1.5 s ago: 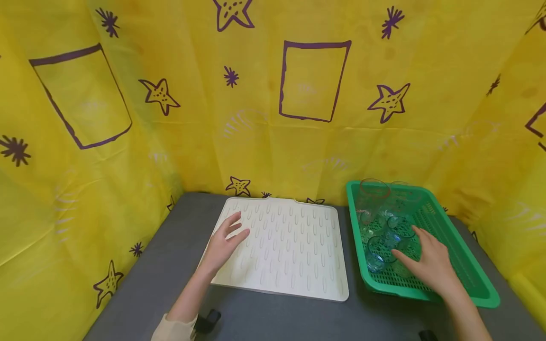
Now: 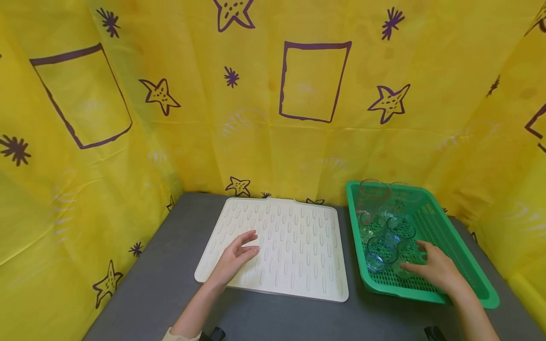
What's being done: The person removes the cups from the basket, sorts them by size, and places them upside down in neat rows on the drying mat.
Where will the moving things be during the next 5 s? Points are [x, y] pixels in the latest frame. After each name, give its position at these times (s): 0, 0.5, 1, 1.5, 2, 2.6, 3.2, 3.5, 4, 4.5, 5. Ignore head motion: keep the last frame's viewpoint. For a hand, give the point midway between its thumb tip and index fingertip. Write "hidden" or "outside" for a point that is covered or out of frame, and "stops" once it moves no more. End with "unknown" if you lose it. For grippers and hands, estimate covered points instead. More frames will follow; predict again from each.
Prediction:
small green-tinted glass: [409, 260] [414, 254] [417, 247] [393, 236] [364, 239] [339, 239] [323, 244] [318, 247] [314, 250] stops
right hand: [409, 253] [414, 249] [415, 239] [394, 229] [363, 233] [339, 232] [322, 236] [317, 240] [311, 244] stops

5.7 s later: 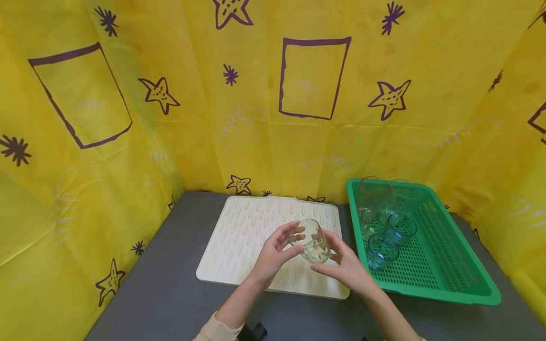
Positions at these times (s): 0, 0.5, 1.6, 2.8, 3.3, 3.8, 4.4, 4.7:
small green-tinted glass: [311, 242] [310, 242] [310, 258] [307, 245] [302, 244] [292, 244] [281, 237] [274, 235]
left hand: [299, 236] [296, 237] [297, 252] [292, 242] [286, 242] [274, 247] [231, 247] [213, 241]
right hand: [313, 248] [312, 250] [311, 263] [311, 246] [306, 245] [297, 244] [284, 237] [277, 233]

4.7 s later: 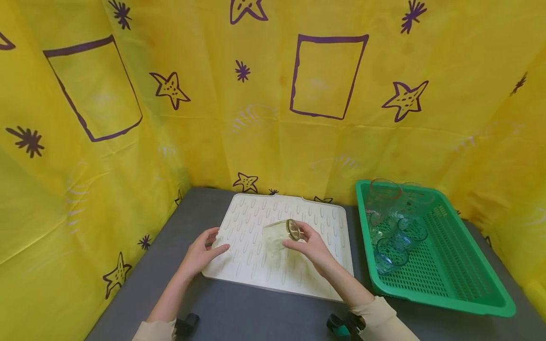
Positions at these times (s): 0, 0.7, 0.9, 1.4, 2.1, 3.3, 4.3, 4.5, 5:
small green-tinted glass: [281, 235] [269, 223] [267, 219] [261, 209] [256, 201] stops
right hand: [284, 233] [270, 219] [266, 215] [259, 205] [254, 198] [251, 198] [258, 199] [262, 200] [271, 209]

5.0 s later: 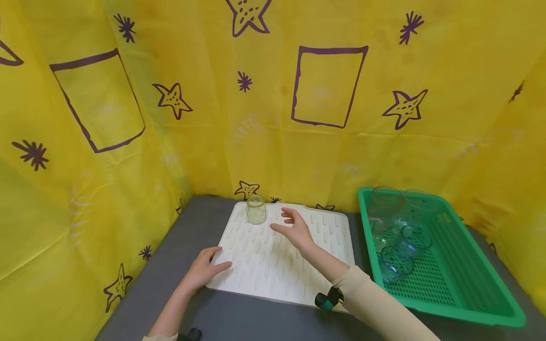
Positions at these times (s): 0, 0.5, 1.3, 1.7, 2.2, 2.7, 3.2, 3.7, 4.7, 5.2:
right hand: [273, 218] [290, 226] [340, 233] [362, 237] [393, 241] [402, 247] [401, 255] [396, 261] [396, 261] [401, 253]

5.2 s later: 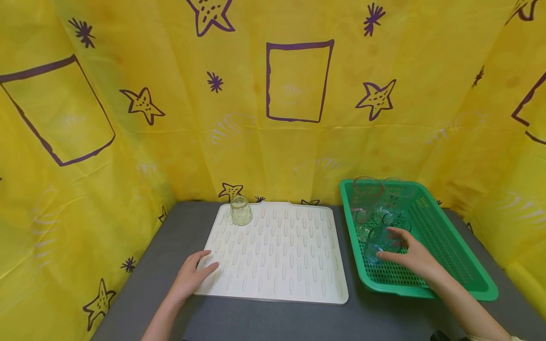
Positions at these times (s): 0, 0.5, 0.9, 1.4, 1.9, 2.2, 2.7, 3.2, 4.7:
small blue-tinted glass: [381, 244] [383, 238] [379, 235] [369, 234] [346, 242] [335, 243] [320, 250] [313, 256] [304, 257]
left hand: [209, 260] [220, 255] [236, 252] [257, 252] [274, 253] [284, 252] [296, 255] stops
right hand: [382, 241] [385, 234] [381, 229] [368, 228] [345, 236] [332, 239] [317, 247] [308, 254] [307, 257]

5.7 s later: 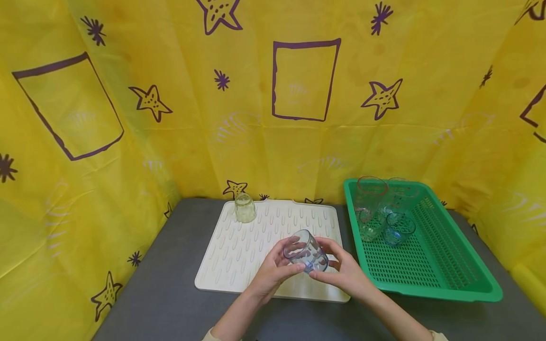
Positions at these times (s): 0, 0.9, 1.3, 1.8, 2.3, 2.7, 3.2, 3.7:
small blue-tinted glass: [307, 252] [308, 264] [306, 269] [306, 268] [305, 260] [303, 258] [303, 258] [298, 258]
left hand: [299, 253] [293, 258] [294, 263] [294, 265] [291, 257] [287, 254] [287, 255] [281, 255]
right hand: [309, 257] [307, 268] [305, 272] [307, 270] [309, 260] [308, 259] [307, 261] [304, 258]

